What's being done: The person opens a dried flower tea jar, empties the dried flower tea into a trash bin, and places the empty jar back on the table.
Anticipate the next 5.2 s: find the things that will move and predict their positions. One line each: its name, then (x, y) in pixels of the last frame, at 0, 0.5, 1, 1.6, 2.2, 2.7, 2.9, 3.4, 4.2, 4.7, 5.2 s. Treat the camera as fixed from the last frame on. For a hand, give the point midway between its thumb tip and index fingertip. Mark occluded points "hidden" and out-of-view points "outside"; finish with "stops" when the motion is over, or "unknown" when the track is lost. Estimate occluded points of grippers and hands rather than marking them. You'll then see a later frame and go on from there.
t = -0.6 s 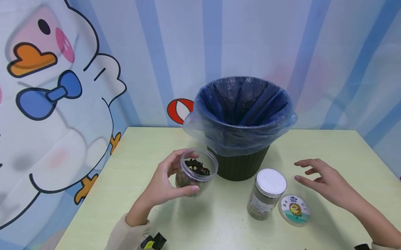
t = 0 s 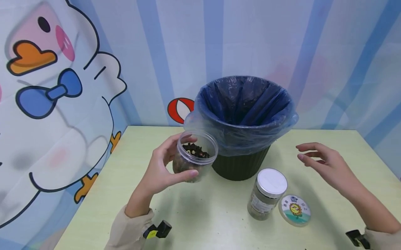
clear plastic tea jar: (194, 156) (197, 149) (198, 144) (204, 136) (207, 124) (206, 107) (207, 101) (210, 91) (209, 87) stops
left hand: (194, 149) (196, 142) (197, 138) (202, 131) (205, 120) (204, 106) (205, 101) (210, 92) (213, 88) stops
right hand: (290, 150) (291, 122) (285, 107) (283, 92) (277, 92) stops

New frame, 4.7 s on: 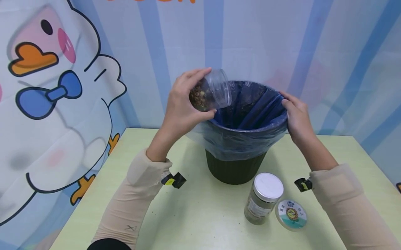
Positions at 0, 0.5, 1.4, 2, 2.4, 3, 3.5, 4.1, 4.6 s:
clear plastic tea jar: (209, 91) (210, 91) (212, 93) (214, 94) stops

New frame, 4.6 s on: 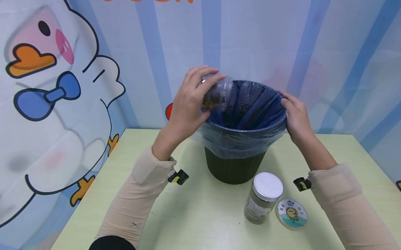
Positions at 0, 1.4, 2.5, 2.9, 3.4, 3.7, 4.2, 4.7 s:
left hand: (214, 93) (215, 93) (216, 90) (215, 89) (215, 88) (217, 88) (219, 85) (223, 86)

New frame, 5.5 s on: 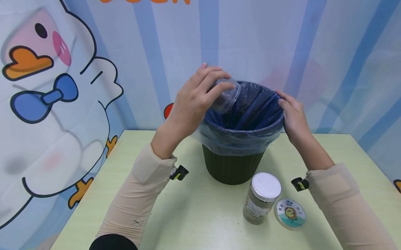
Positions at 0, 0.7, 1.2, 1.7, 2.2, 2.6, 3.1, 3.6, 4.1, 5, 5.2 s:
left hand: (222, 88) (221, 87) (220, 86) (223, 87) (225, 91) (228, 94) (230, 96) (232, 98) (233, 98) (227, 90) (225, 88)

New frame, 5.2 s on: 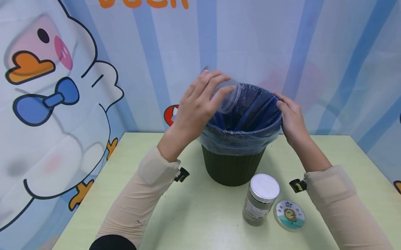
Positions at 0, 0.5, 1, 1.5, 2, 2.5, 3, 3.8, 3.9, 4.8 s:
clear plastic tea jar: (219, 92) (213, 91) (211, 90) (208, 88) (203, 87) (198, 88) (186, 91) (170, 103) (168, 104) (166, 127)
left hand: (223, 90) (214, 89) (212, 92) (208, 90) (201, 89) (196, 89) (186, 92) (170, 102) (169, 103) (166, 125)

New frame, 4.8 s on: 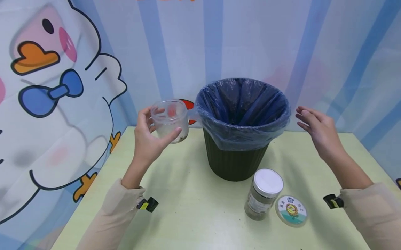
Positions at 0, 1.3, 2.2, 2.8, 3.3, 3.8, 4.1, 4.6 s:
clear plastic tea jar: (170, 122) (178, 147) (184, 157) (186, 164) (188, 168) (186, 172) (185, 175) (186, 179)
left hand: (170, 119) (178, 142) (184, 153) (185, 159) (187, 164) (186, 168) (185, 170) (185, 174)
right hand: (294, 111) (289, 121) (288, 131) (285, 139) (284, 143) (282, 151) (281, 155) (279, 159)

